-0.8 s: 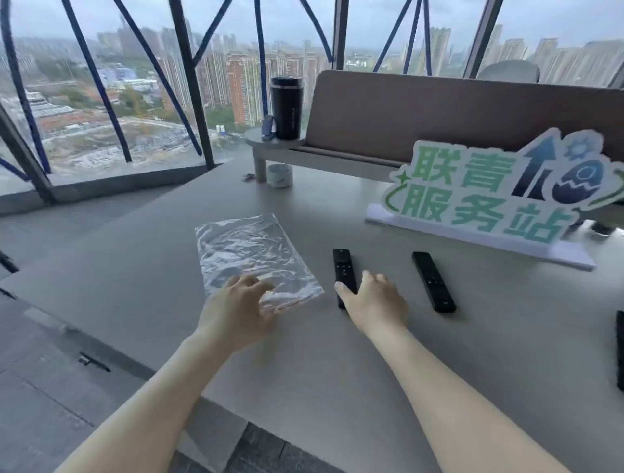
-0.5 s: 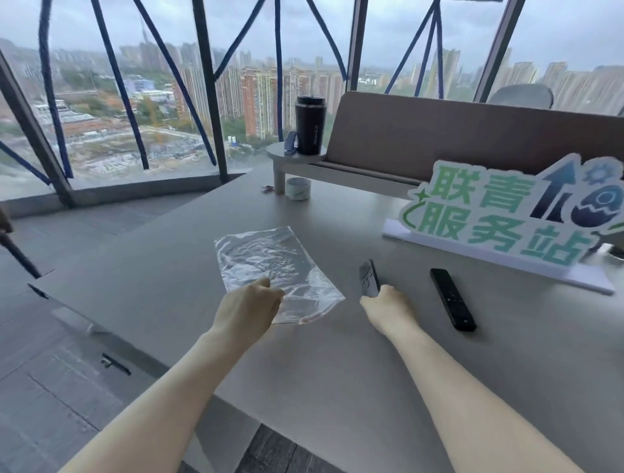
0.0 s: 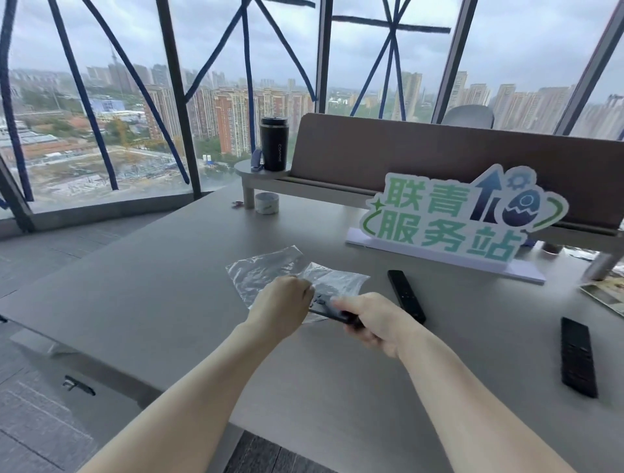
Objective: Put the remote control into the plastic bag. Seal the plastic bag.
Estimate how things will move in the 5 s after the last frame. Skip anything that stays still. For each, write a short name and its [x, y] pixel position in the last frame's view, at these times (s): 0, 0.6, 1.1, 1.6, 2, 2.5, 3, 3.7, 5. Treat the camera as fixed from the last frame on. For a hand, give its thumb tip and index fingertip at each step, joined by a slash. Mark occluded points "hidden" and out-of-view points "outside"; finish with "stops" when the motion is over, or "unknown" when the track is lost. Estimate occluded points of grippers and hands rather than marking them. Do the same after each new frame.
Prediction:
clear plastic zip bag: [293, 281] [310, 292] [347, 308] [362, 319] [372, 321] [366, 326] [357, 332] [373, 327] [487, 325]
black remote control: [330, 309] [318, 317] hidden hidden hidden hidden hidden hidden hidden
black remote control: [407, 296] [406, 289] [442, 347] [439, 353] [439, 353] hidden hidden hidden hidden
black remote control: [578, 356] [578, 356] [578, 356] [578, 356] [546, 346] [410, 344] hidden hidden hidden
left hand: [307, 286]/[298, 306] [330, 280]/[323, 300] [399, 290]/[385, 309] [414, 297]/[401, 320] [433, 286]/[412, 304] [422, 301]/[399, 323] [374, 355]/[383, 334] [405, 381]/[395, 369] [445, 213]/[444, 212]
right hand: [333, 304]/[346, 319] [407, 310]/[419, 307] [441, 352]/[447, 372] [561, 350]/[612, 369] [560, 354]/[575, 370] [441, 349]/[432, 364] [443, 334]/[432, 334] [470, 293]/[458, 292] [471, 215]/[477, 220]

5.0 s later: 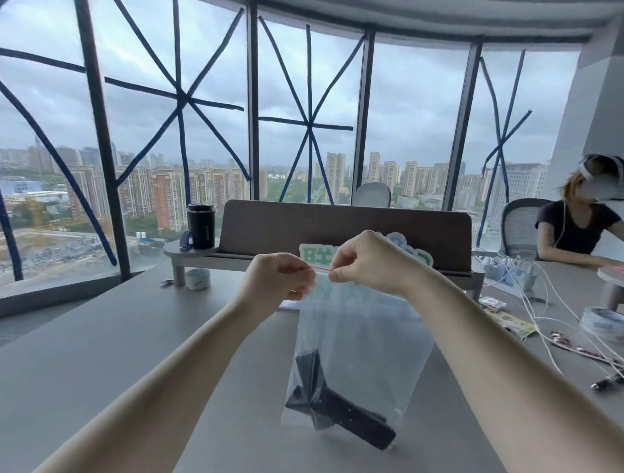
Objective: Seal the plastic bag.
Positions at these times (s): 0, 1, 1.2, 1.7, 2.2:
clear plastic zip bag: [353, 356] [307, 333] [294, 324] [258, 351] [207, 266]
left hand: [312, 276]/[312, 276] [269, 247]/[273, 253] [246, 242]/[250, 248] [201, 265]/[207, 266] [163, 241]/[163, 241]
right hand: [328, 276]/[332, 280] [352, 257]/[355, 268] [359, 262]/[362, 272] [312, 259]/[326, 270] [237, 244]/[246, 251]

